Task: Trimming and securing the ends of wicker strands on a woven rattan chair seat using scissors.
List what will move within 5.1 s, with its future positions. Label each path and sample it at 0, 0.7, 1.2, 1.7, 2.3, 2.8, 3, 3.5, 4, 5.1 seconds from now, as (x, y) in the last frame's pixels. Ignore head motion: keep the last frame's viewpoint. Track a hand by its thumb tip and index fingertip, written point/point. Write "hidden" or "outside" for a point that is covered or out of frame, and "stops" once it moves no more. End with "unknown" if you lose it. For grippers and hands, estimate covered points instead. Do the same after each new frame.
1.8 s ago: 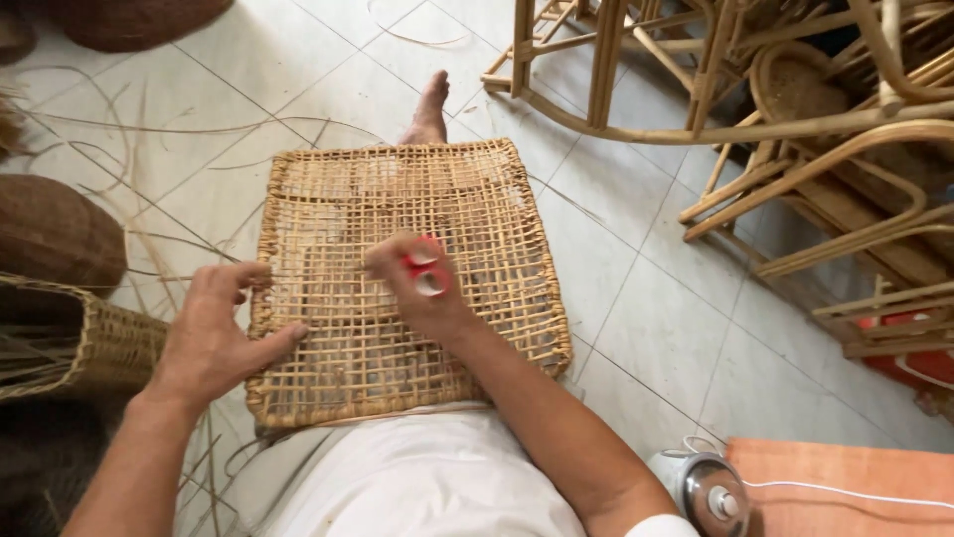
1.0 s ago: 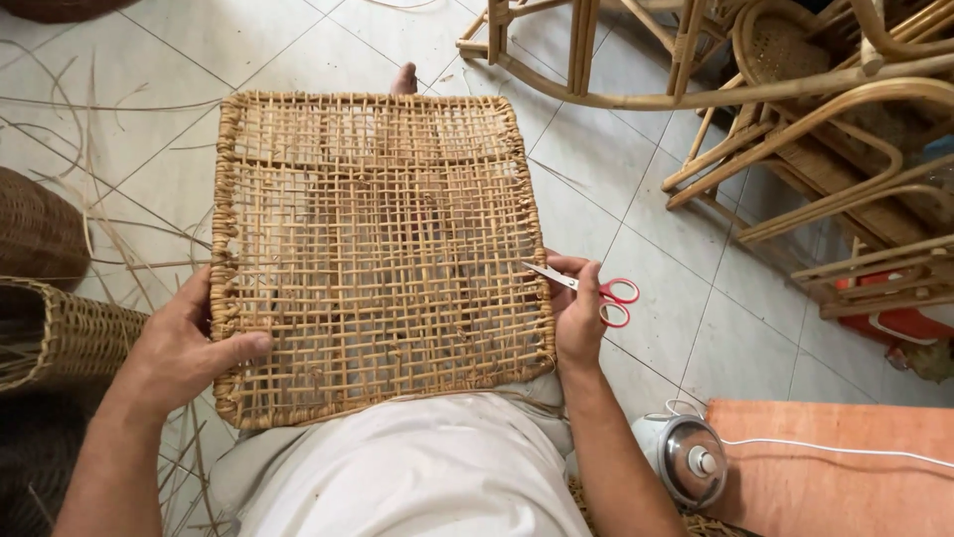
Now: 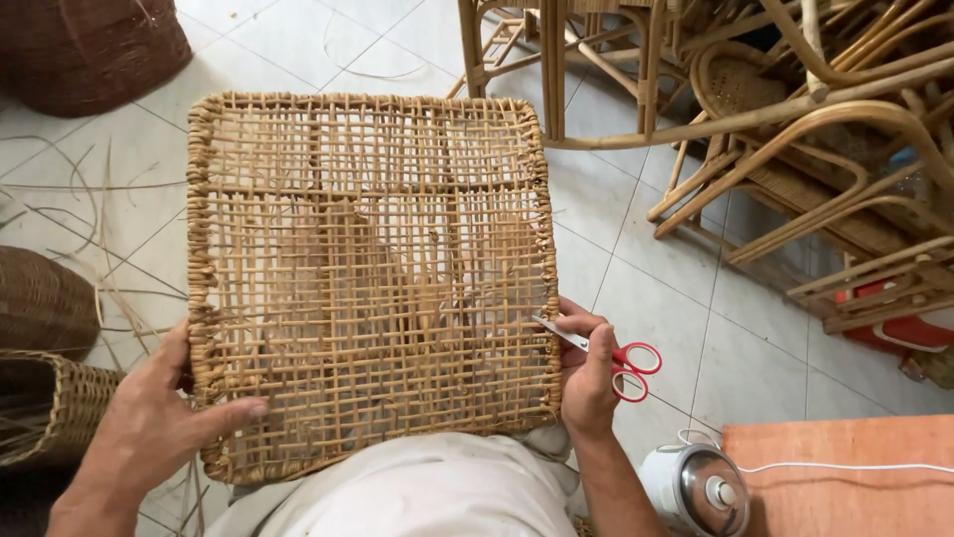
woven rattan chair seat: (373, 280) (363, 290) (353, 287) (343, 291) (336, 300) (344, 287) (348, 282) (347, 279) (350, 284) (371, 284)
red-handled scissors: (608, 358) (610, 333) (551, 316) (533, 314) (566, 324) (509, 320) (484, 319) (481, 319) (521, 307) (427, 314)
left hand: (259, 418)/(217, 315) (409, 388)/(401, 298) (480, 359)/(447, 317) (485, 355)/(444, 314) (477, 371)/(441, 330) (425, 365)/(397, 315) (428, 357)/(399, 312) (427, 352)/(393, 316) (415, 363)/(392, 309) (387, 345)/(349, 313)
right hand: (607, 332)/(561, 332) (588, 307)/(569, 306) (559, 298)/(514, 308) (515, 291)/(499, 315) (567, 298)/(532, 323) (496, 300)/(475, 323) (460, 300)/(450, 321) (451, 296)/(446, 321) (504, 282)/(482, 312) (391, 294)/(388, 316)

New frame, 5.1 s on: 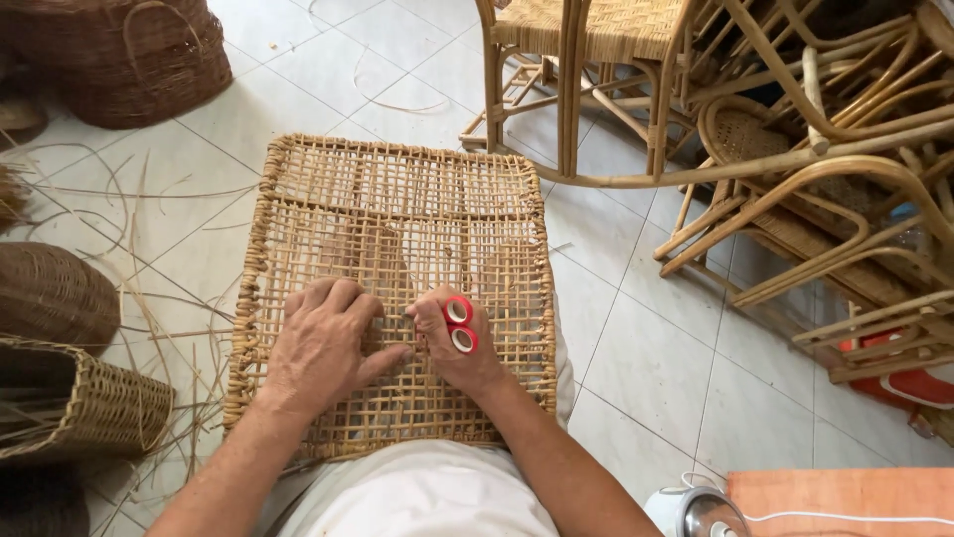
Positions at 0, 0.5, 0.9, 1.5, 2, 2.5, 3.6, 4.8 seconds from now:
woven rattan chair seat: (396, 292) (397, 290) (416, 285) (407, 288) (418, 289) (419, 284) (425, 290) (413, 298)
red-handled scissors: (450, 321) (458, 313) (458, 309) (421, 321) (431, 309) (399, 318) (372, 317) (624, 370)
left hand: (409, 351)/(375, 319) (400, 356)/(375, 310) (385, 354)/(353, 307) (376, 351)/(347, 315) (345, 352)/(312, 305) (355, 339)/(323, 313) (346, 341)/(306, 315) (321, 347)/(260, 297)
right hand: (418, 301)/(414, 322) (428, 290)/(419, 314) (431, 287)/(421, 312) (387, 302)/(383, 316) (401, 286)/(389, 313) (358, 300)/(359, 319) (335, 298)/(335, 313) (640, 349)/(594, 352)

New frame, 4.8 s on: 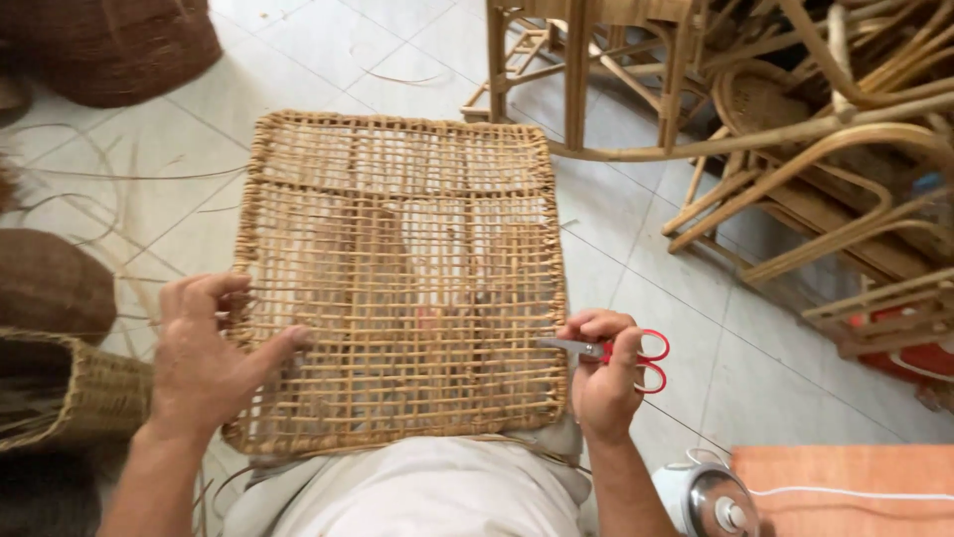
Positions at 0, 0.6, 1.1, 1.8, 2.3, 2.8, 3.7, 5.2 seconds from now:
woven rattan chair seat: (400, 280) (386, 284) (387, 286) (361, 293) (352, 292) (353, 291) (355, 290) (361, 280)
red-handled scissors: (617, 355) (624, 373) (634, 351) (586, 326) (553, 315) (553, 315) (552, 312) (505, 303)
left hand: (303, 332)/(238, 281) (340, 351)/(318, 284) (450, 407)/(442, 359) (474, 345)/(448, 303) (481, 337)/(445, 302) (481, 340)/(446, 310) (485, 340)/(448, 312) (439, 334)/(405, 305)
right hand: (635, 332)/(587, 336) (619, 348)/(590, 355) (635, 328)/(600, 336) (578, 297)/(548, 319) (534, 281)/(522, 313) (534, 280)/(524, 317) (530, 275)/(519, 311) (474, 279)/(472, 298)

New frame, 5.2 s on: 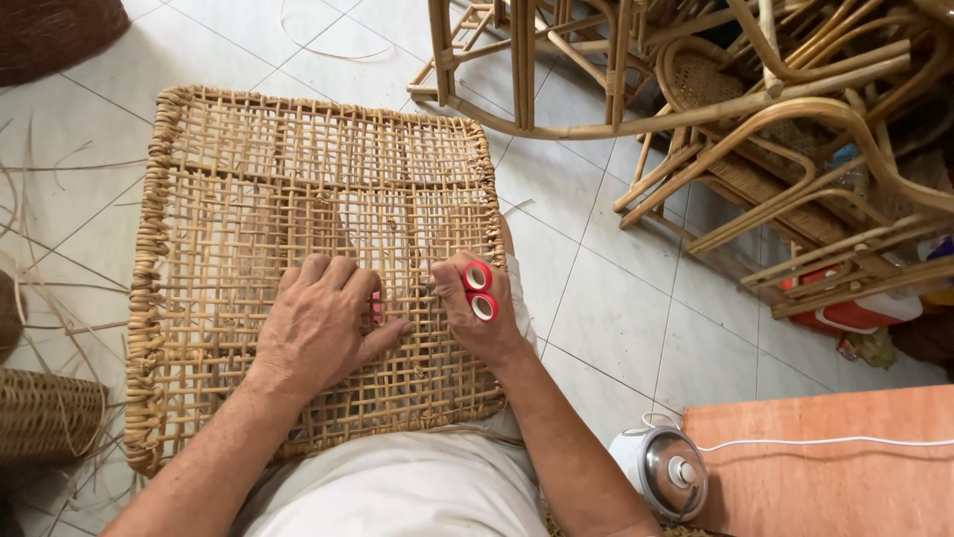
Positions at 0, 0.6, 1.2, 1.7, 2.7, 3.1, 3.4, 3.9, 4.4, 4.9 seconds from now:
woven rattan chair seat: (319, 272) (337, 270) (336, 270) (319, 277) (317, 280) (339, 275) (340, 272) (348, 275) (362, 277) (367, 273)
red-handled scissors: (468, 289) (454, 287) (449, 287) (490, 290) (544, 294) (471, 298) (419, 284) (406, 292) (430, 285) (357, 288)
left hand: (403, 324)/(366, 296) (403, 325)/(370, 289) (396, 320)/(365, 291) (406, 319)/(400, 292) (363, 349)/(352, 291) (313, 341)/(283, 288) (330, 334)/(298, 278) (330, 322)/(303, 293) (306, 326)/(280, 282) (292, 320)/(265, 288)
right hand: (437, 267)/(435, 286) (425, 263)/(420, 281) (423, 262)/(417, 286) (465, 260)/(458, 291) (524, 268)/(509, 294) (443, 272)/(434, 296) (384, 264)/(377, 283) (368, 273)/(370, 294) (397, 257)/(385, 288) (312, 268)/(315, 289)

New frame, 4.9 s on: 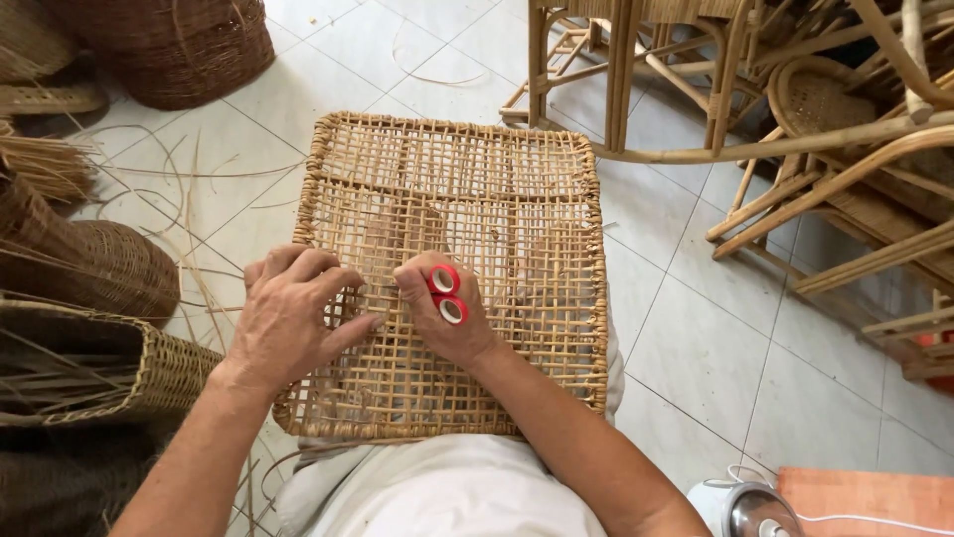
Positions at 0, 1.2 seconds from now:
left hand: (378, 316)/(357, 285) (372, 316)/(333, 289)

